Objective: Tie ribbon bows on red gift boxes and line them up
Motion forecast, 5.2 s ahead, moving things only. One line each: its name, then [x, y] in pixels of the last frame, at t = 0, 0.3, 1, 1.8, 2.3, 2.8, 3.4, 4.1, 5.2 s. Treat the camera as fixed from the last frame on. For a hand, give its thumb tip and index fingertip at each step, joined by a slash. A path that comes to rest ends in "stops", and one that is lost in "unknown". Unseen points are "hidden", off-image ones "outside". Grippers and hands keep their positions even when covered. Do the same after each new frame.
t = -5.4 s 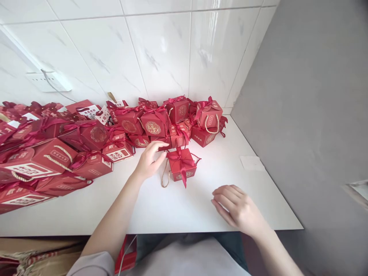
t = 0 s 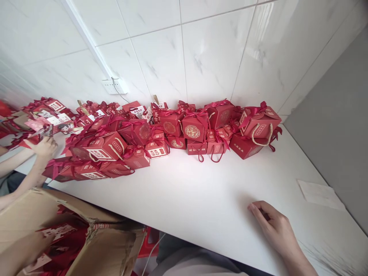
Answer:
red gift box with ribbon bow and dark red handles: [114, 126] [114, 126] [120, 129] [208, 174] [210, 177] [215, 177] [217, 177] [216, 178] [213, 174]
right hand: [251, 207]/[253, 213] [251, 207]/[251, 213] [250, 204]/[250, 211] [249, 202]/[250, 210] [229, 164]/[229, 169] [232, 164]/[232, 166] [230, 171]/[233, 180] [228, 186]/[230, 187] [223, 177]/[226, 181]

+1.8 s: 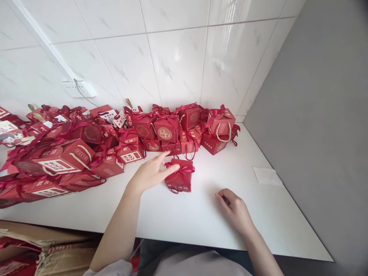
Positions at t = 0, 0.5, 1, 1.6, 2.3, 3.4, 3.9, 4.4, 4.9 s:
red gift box with ribbon bow and dark red handles: [180, 175] [182, 177] [186, 177] [188, 176] [187, 177] [185, 173] stops
left hand: [177, 166]/[171, 154] [176, 173]/[171, 168] [176, 178]/[175, 172] [178, 176]/[176, 180] [177, 170]/[174, 173] [174, 162]/[177, 159] [174, 161]/[176, 161] [176, 162]/[178, 162] [177, 161]/[178, 161]
right hand: [217, 195]/[220, 202] [197, 162]/[199, 168] [200, 162]/[201, 164] [198, 169]/[202, 177] [197, 183]/[200, 184] [193, 176]/[196, 179] [195, 176]/[191, 175] [192, 174]/[189, 174] [197, 177]/[189, 176]

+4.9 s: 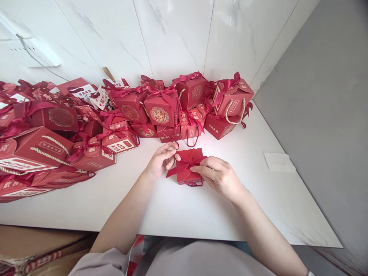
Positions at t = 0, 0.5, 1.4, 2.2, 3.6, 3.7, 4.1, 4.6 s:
red gift box with ribbon bow and dark red handles: [189, 166] [191, 168] [193, 167] [194, 168] [194, 172] stops
left hand: [176, 151]/[176, 150] [177, 153]/[179, 152] [179, 156]/[181, 154] [183, 158]/[182, 156] [184, 161]/[182, 159] [185, 162]/[181, 160] [182, 161]/[181, 159] [184, 163]/[184, 161]
right hand: [201, 170]/[192, 169] [198, 172]/[197, 167] [199, 167]/[201, 169] [208, 169]/[201, 168] [209, 177]/[214, 186] [210, 177]/[213, 186] [217, 180]/[218, 183] [207, 173]/[206, 179]

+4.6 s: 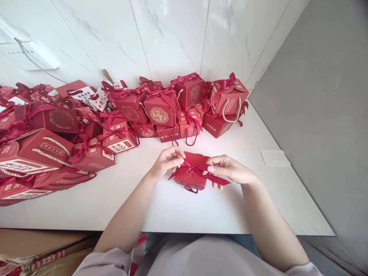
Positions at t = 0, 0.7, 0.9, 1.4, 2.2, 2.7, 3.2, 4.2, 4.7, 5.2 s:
left hand: [184, 161]/[183, 159] [187, 163]/[182, 162] [187, 162]/[178, 161] [187, 163]/[176, 162] [187, 161]/[187, 161] [180, 156]/[180, 156] [182, 157]/[182, 159] [181, 156]/[183, 156] [186, 161]/[186, 158] [185, 161]/[186, 160]
right hand: [206, 169]/[206, 175] [206, 165]/[213, 175] [206, 166]/[214, 175] [209, 167]/[215, 177] [209, 158]/[215, 176] [213, 154]/[212, 164] [205, 178]/[211, 187] [215, 150]/[217, 163] [209, 158]/[214, 168] [208, 177]/[219, 184]

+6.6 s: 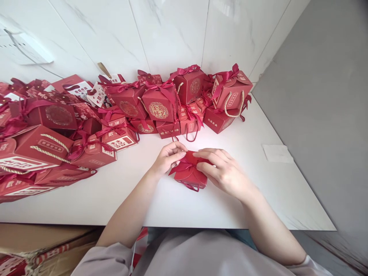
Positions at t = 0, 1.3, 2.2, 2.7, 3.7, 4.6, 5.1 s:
red gift box with ribbon bow and dark red handles: [191, 170] [192, 162] [192, 164] [192, 155] [193, 158] stops
left hand: [187, 153]/[185, 153] [178, 147]/[177, 147] [181, 159]/[171, 167] [173, 146]/[168, 156] [174, 152]/[167, 160] [177, 155]/[169, 164] [178, 159]/[173, 166]
right hand: [203, 168]/[198, 168] [219, 154]/[214, 153] [202, 156]/[205, 162] [202, 152]/[206, 160] [207, 148]/[212, 160] stops

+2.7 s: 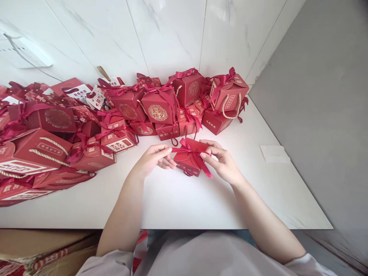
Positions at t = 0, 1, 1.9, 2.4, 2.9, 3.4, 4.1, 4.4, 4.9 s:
red gift box with ribbon bow and dark red handles: [191, 156] [192, 159] [193, 159] [193, 160] [197, 168] [196, 168] [196, 165] [195, 165] [190, 166]
left hand: [173, 148]/[168, 158] [174, 154]/[167, 162] [177, 157]/[169, 165] [178, 161]/[173, 168] [184, 164]/[182, 172] [182, 163]/[178, 171] [179, 158]/[175, 166] [179, 157]/[177, 163] [167, 166]/[165, 172]
right hand: [201, 153]/[205, 162] [206, 149]/[211, 161] [205, 150]/[211, 161] [206, 150]/[210, 163] [203, 160]/[207, 170] [204, 161]/[207, 170] [208, 152]/[214, 164] [205, 164]/[208, 168] [212, 151]/[215, 158]

